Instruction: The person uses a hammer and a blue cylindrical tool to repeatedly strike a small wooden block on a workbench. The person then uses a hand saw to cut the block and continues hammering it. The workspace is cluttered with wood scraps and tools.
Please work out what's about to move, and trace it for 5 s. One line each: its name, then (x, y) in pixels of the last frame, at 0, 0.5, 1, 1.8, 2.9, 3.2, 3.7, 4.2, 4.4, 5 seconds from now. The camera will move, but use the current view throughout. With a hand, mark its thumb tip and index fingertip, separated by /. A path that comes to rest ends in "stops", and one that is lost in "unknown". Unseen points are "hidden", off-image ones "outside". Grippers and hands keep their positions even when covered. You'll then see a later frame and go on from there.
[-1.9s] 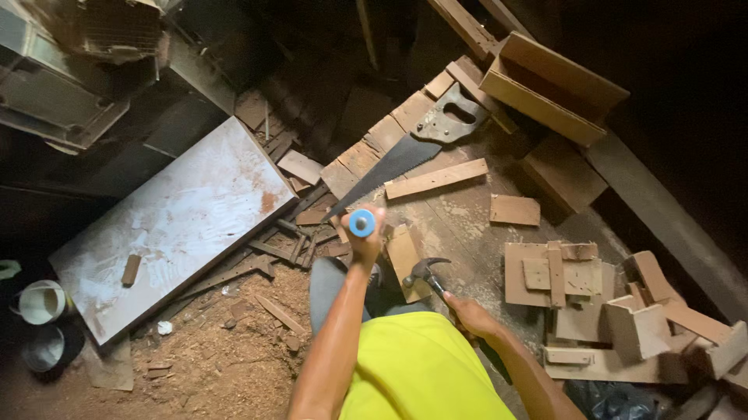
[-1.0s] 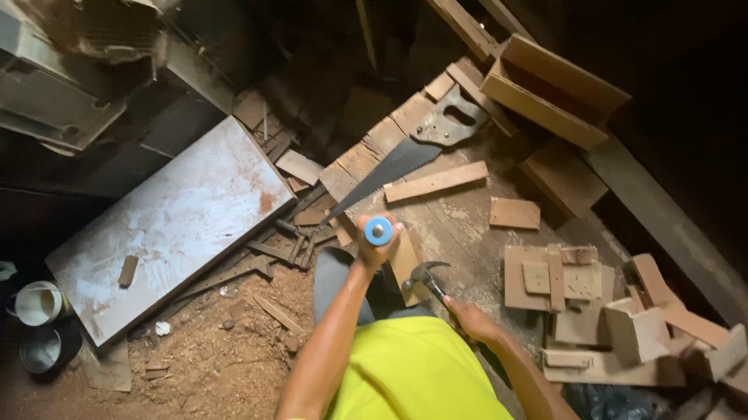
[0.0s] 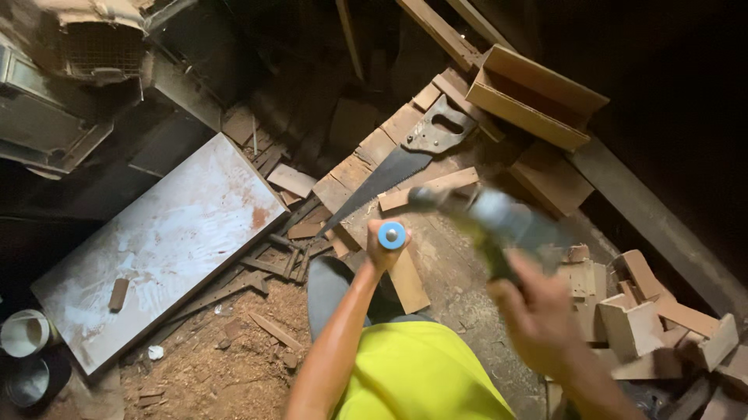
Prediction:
blue-handled chisel: (392, 236) (393, 239) (394, 237) (396, 240) (401, 238) (398, 237) (399, 237) (396, 235) (407, 231) (375, 231)
claw hammer: (493, 239) (453, 257) (457, 263) (458, 247) (462, 259) (446, 254) (449, 252) (455, 229) (447, 255) (432, 272)
left hand: (411, 231)/(399, 238) (412, 234)/(410, 229) (417, 235)/(404, 241) (416, 233)/(405, 239) (418, 236)/(414, 232) (414, 237)/(413, 229) (418, 239)/(411, 237) (418, 232)/(405, 237) (424, 229)/(409, 237) (396, 227)/(385, 237)
right hand: (494, 276)/(491, 292) (447, 285)/(456, 293) (452, 280)/(453, 288) (469, 286)/(474, 295) (454, 282)/(458, 289) (466, 289)/(479, 307) (469, 288)/(477, 298) (470, 257)/(478, 286) (453, 267)/(463, 292) (440, 280)/(449, 305)

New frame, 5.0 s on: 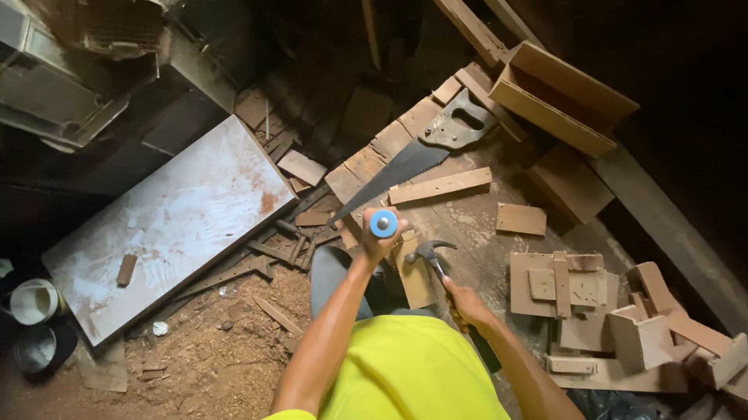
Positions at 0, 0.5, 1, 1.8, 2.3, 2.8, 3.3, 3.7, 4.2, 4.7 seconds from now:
blue-handled chisel: (383, 224) (386, 231) (396, 228) (401, 231) (402, 234) (393, 235) (394, 239) (395, 236) (399, 230) (359, 227)
claw hammer: (438, 268) (439, 268) (498, 216) (463, 229) (460, 252) (438, 255) (441, 253) (450, 247) (457, 227) (439, 266)
left hand: (404, 221)/(394, 231) (408, 224)/(396, 235) (416, 225)/(399, 234) (419, 231)/(404, 238) (417, 238)/(409, 236) (415, 234)/(406, 237) (418, 232)/(408, 235) (417, 230)/(401, 236) (416, 230)/(400, 238) (383, 219)/(379, 223)
right hand: (446, 277)/(453, 303) (446, 276)/(452, 301) (508, 270)/(494, 278) (475, 276)/(482, 287) (459, 278)/(460, 276) (456, 288)/(465, 300) (468, 291)/(481, 296) (469, 285)/(486, 298) (467, 257)/(477, 278) (444, 280)/(456, 302)

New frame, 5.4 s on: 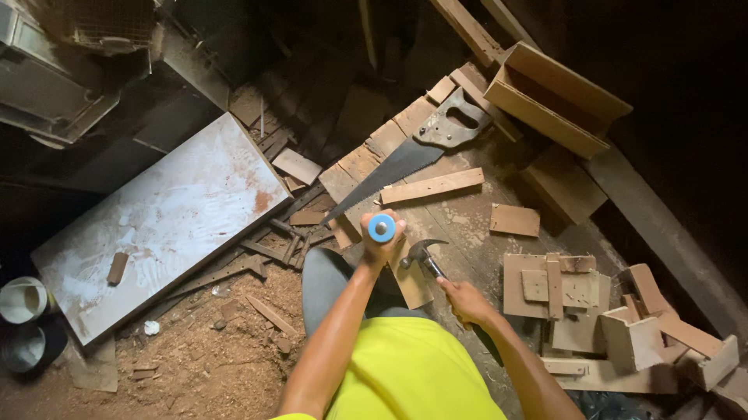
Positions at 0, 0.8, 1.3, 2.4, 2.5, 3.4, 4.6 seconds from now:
blue-handled chisel: (381, 228) (408, 225) (412, 224) (416, 227) (414, 225) (405, 229) (403, 224)
claw hammer: (434, 267) (535, 217) (525, 236) (448, 261) (453, 259) (568, 237) (493, 230)
left hand: (404, 221)/(395, 232) (428, 221)/(410, 230) (430, 220)/(415, 228) (427, 235)/(419, 238) (428, 235)/(421, 236) (424, 225)/(406, 233) (423, 219)/(407, 228)
right hand: (438, 279)/(453, 302) (491, 267)/(503, 289) (503, 292)/(504, 299) (486, 298)/(479, 289) (484, 296)/(480, 299) (506, 265)/(516, 286) (497, 269)/(500, 275)

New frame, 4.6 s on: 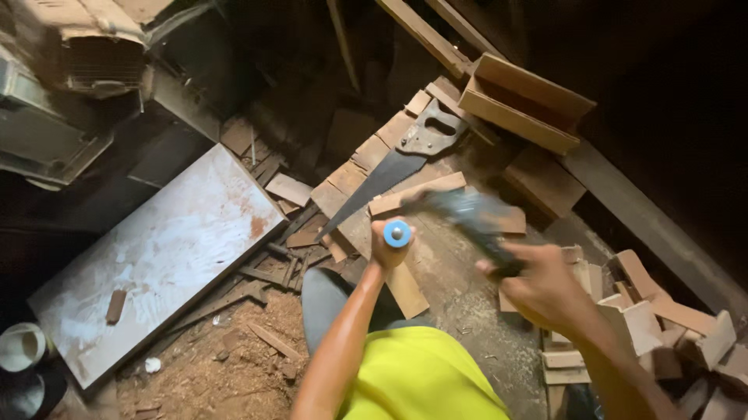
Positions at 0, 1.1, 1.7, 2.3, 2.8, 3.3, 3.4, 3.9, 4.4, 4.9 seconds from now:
claw hammer: (482, 232) (451, 250) (449, 255) (453, 256) (593, 241) (532, 216) (610, 220) (500, 242) (470, 242) (455, 243)
left hand: (415, 227)/(400, 237) (420, 236)/(410, 239) (421, 238)/(419, 237) (422, 235)/(414, 239) (423, 232)/(405, 243) stops
right hand: (489, 270)/(493, 276) (492, 287)/(494, 289) (485, 284)/(477, 272) (493, 287)/(488, 277) (490, 245)/(488, 266) (513, 252)/(517, 263) (506, 239)/(511, 260) (497, 274)/(494, 264) (514, 281)/(507, 267) (494, 282)/(492, 278)

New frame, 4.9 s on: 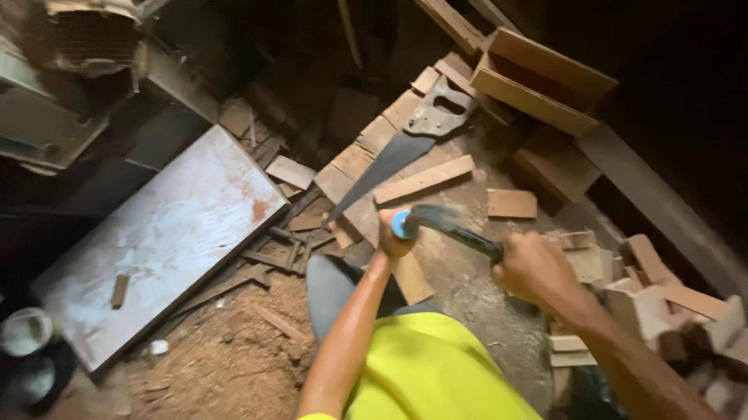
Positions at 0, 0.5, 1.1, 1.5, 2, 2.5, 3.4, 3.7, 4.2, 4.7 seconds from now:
blue-handled chisel: (401, 224) (402, 225) (406, 224) (410, 225) (396, 222) (329, 221) (307, 230) (390, 227) (325, 241) (369, 227)
claw hammer: (458, 231) (452, 242) (453, 247) (537, 234) (478, 221) (488, 242) (473, 250) stops
small flat wooden block: (410, 276) (410, 276) (410, 276) (410, 276) (410, 276) (410, 276) (527, 209) (555, 227) (432, 226) (408, 258)
left hand: (423, 222)/(408, 230) (424, 222)/(416, 227) (429, 222)/(414, 232) (428, 224)/(411, 232) (415, 218)/(402, 228) (344, 207)/(340, 219) (324, 218)/(325, 228) (412, 217)/(409, 223) (351, 225)/(348, 234) (399, 218)/(389, 228)
right hand: (498, 271)/(496, 266) (486, 266)/(483, 262) (490, 275)/(490, 273) (499, 257)/(498, 258) (483, 265)/(486, 271) (481, 268)/(498, 265) (504, 231)/(502, 213) (486, 254)/(477, 227) (418, 252)/(418, 209) (410, 268)/(430, 229)

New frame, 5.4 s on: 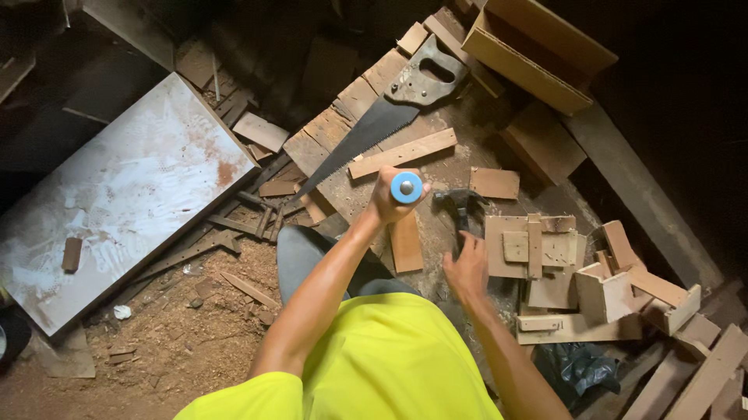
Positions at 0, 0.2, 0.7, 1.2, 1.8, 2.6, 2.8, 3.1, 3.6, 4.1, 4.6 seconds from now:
claw hammer: (462, 224) (465, 226) (471, 218) (565, 184) (465, 222) (464, 218) (473, 218) (455, 220) (459, 232) (486, 236) (529, 241)
right hand: (449, 254)/(465, 231) (459, 259)/(478, 238) (469, 240)/(472, 240) (516, 261)/(522, 261) (487, 265)/(479, 254) (473, 268)/(463, 248) (501, 269)/(482, 237) (505, 279)/(489, 262) (501, 278)/(490, 253) (488, 273)/(484, 270) (481, 257)/(474, 231)

